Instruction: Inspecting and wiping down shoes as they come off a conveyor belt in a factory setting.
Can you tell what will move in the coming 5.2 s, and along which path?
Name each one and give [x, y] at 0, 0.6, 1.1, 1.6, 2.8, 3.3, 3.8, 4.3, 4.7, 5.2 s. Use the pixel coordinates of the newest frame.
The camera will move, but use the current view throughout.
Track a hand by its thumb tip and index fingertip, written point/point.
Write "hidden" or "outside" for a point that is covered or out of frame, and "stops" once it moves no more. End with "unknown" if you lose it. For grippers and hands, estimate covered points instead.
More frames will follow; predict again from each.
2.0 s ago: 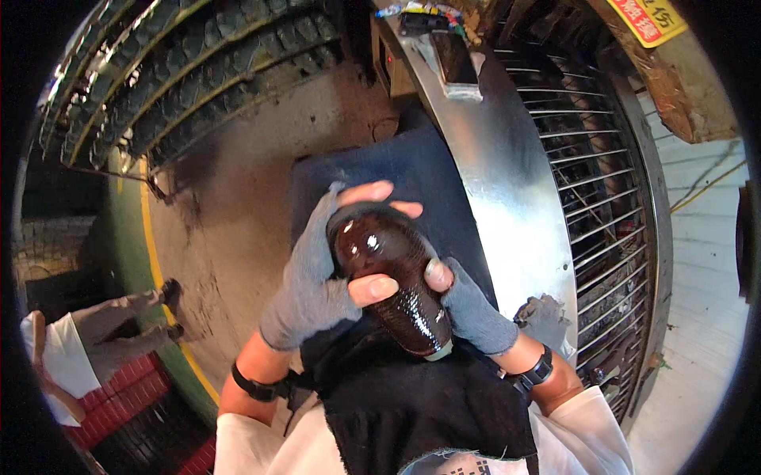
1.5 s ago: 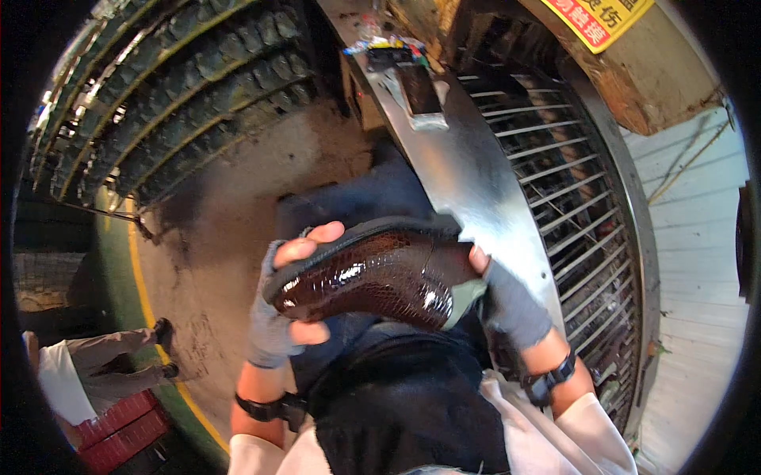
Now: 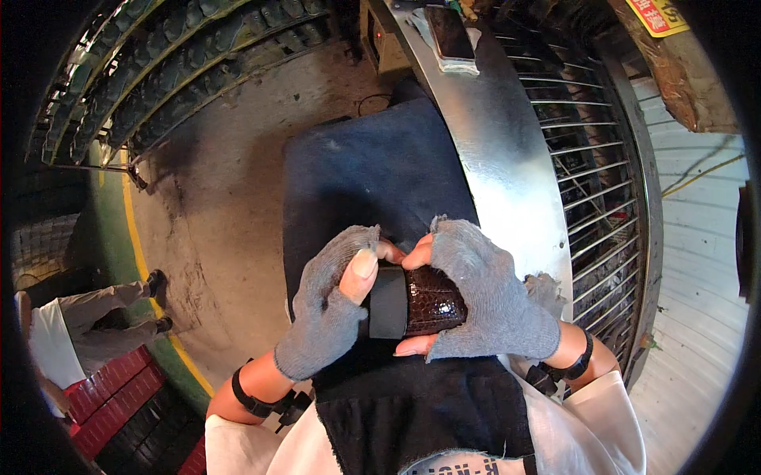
glossy brown shoe with black sole: [416, 302] [427, 333] [405, 246] [365, 225] [404, 255] [428, 230] [599, 274] hidden hidden hidden
left hand: [367, 254]/[385, 258] [368, 262]/[404, 285] [334, 178]/[368, 206] [296, 181]/[368, 175] [348, 126]/[380, 131] [424, 158]/[417, 114] [406, 208]/[408, 208] [302, 231]/[301, 226] [298, 240]/[298, 235] [303, 232]/[300, 226]
right hand: [406, 352]/[412, 261] [421, 384]/[420, 311] [475, 181]/[407, 206] [364, 418]/[344, 364] [441, 210]/[376, 226] [456, 207]/[434, 199] [590, 290]/[610, 277] [459, 91]/[478, 61] [454, 85]/[478, 64] [464, 100]/[482, 68]

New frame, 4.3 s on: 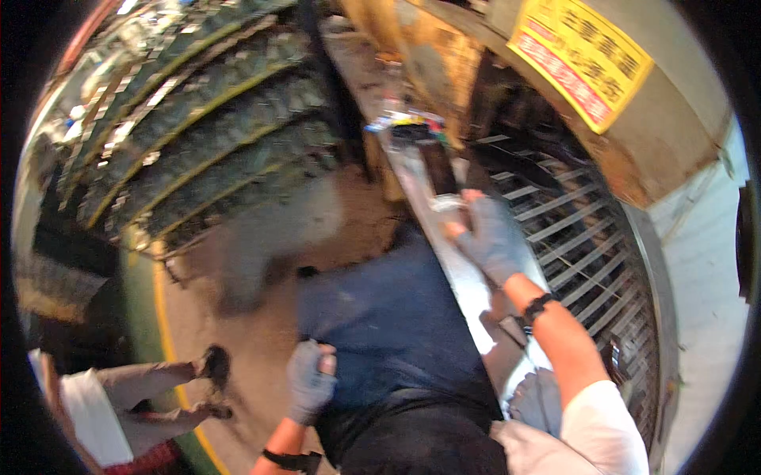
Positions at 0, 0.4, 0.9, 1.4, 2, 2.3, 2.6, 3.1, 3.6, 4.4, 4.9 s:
right hand: [461, 228]/[475, 196] [460, 218]/[479, 193] [469, 230]/[483, 195] [480, 225]/[490, 195] [480, 227]/[491, 198] [483, 227]/[493, 199] [484, 225]/[494, 198] [483, 227]/[493, 199] [482, 227]/[493, 198] [472, 229]/[484, 201] [472, 229]/[490, 196]

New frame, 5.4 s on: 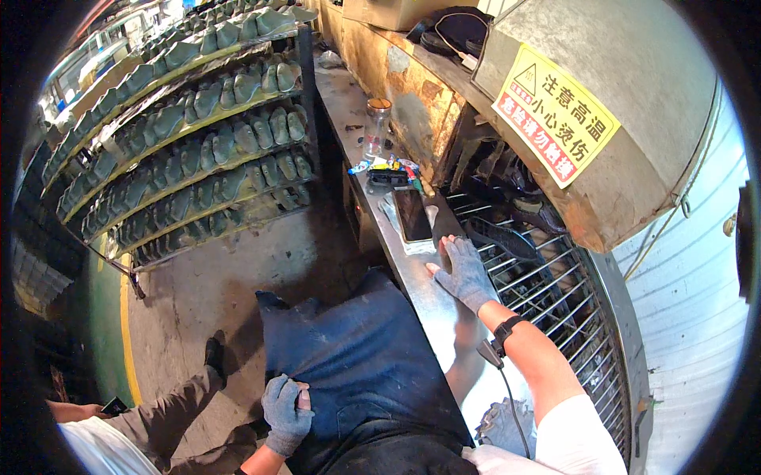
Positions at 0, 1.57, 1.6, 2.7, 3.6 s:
crumpled grey rag: [507, 427] [502, 428] [501, 427] [447, 349] [457, 295]
left hand: [304, 393]/[304, 391] [294, 383]/[297, 380] [294, 383]/[296, 380] [286, 388]/[288, 384] [296, 384]/[298, 381]
right hand: [433, 267]/[449, 239] [503, 448]/[514, 434] [501, 444]/[512, 429] [449, 368]/[455, 347] [453, 292]/[464, 276]

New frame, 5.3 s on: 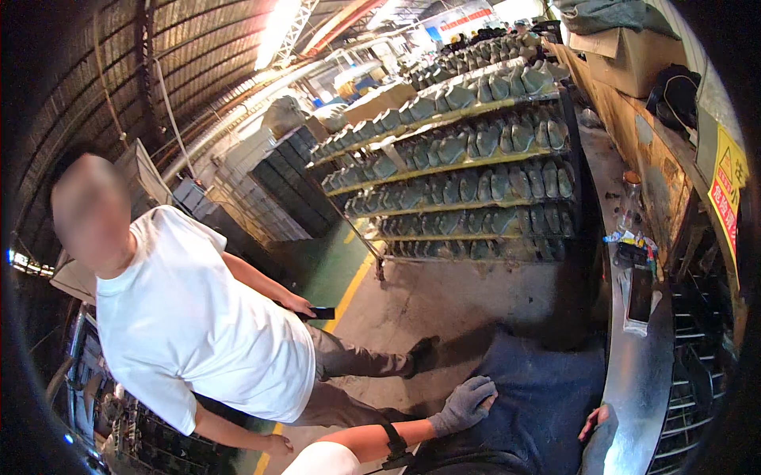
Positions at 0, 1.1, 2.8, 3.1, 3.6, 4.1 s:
black rubber shoe sole: [696, 378] [696, 378] [696, 378] [696, 378] [678, 378] hidden
left hand: [485, 398]/[485, 391] [475, 405]/[476, 396] [475, 409]/[477, 404] [468, 401]/[465, 401] [490, 390]/[493, 394] [525, 399]/[531, 393]
right hand: [591, 414]/[578, 426] [626, 393]/[604, 388] [611, 406]/[594, 399] [610, 390]/[597, 378] [664, 386]/[680, 360] [662, 393]/[679, 367]

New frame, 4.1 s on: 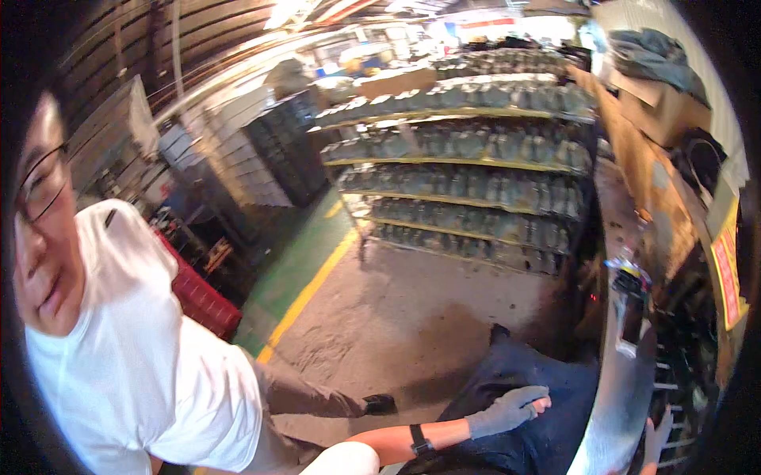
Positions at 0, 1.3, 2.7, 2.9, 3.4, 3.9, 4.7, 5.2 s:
glossy brown shoe upper on green last: hidden [694, 400] [571, 409] [573, 414] [592, 424] [560, 410] [551, 415] [549, 416]
black rubber shoe sole: hidden [537, 424] [581, 404] [581, 404] [545, 404] [542, 391] [546, 388] [529, 388]
left hand: [542, 404]/[546, 399] [526, 424]/[529, 421] [562, 374]/[577, 365] [564, 362]/[587, 370] [566, 358]/[578, 360] [558, 347]/[581, 353] [548, 424]/[572, 369] [539, 430]/[557, 373]
right hand: [650, 425]/[670, 405] [679, 425]/[693, 412] [587, 440]/[603, 407] [575, 426]/[541, 426] [616, 426]/[578, 423] [572, 418]/[540, 417] [560, 428]/[526, 435] [546, 434]/[517, 442]

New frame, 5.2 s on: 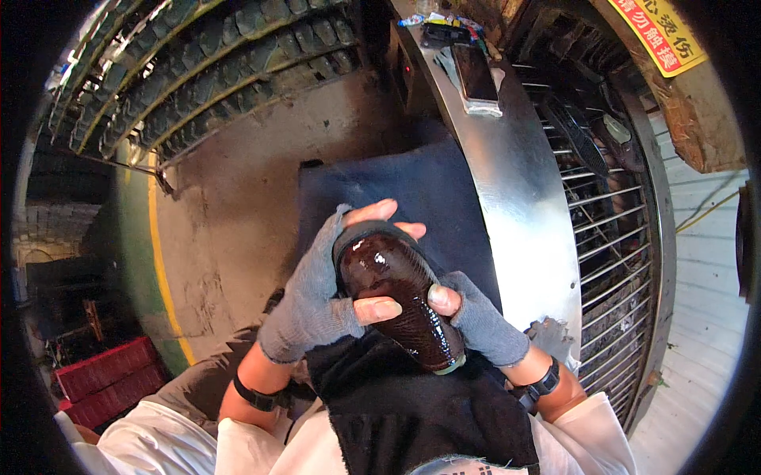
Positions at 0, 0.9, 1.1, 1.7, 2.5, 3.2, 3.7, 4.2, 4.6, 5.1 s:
glossy brown shoe upper on green last: [396, 297] [472, 253] [459, 247] [434, 293] [427, 341] [388, 255] [396, 282] [401, 275] [423, 276] [427, 280]
black rubber shoe sole: [357, 235] [414, 259] [417, 248] [397, 287] [392, 345] [421, 252] [436, 261] [377, 199] [376, 288] [404, 302]
left hand: [401, 313]/[382, 197] [421, 226]/[418, 189] [404, 229]/[419, 212] [404, 313]/[396, 246] [391, 279]/[399, 294] [342, 204]/[405, 212] [336, 226]/[418, 225] [368, 272]/[367, 226] [367, 146]/[425, 167] [391, 213]/[379, 175]
right hand: [426, 291]/[400, 306] [466, 289]/[455, 219] [446, 292]/[445, 224] [415, 337]/[420, 252] [408, 375]/[414, 296] [386, 422]/[385, 374] [434, 281]/[438, 214] [384, 289]/[384, 175] [439, 228]/[396, 234] [459, 281]/[426, 268]

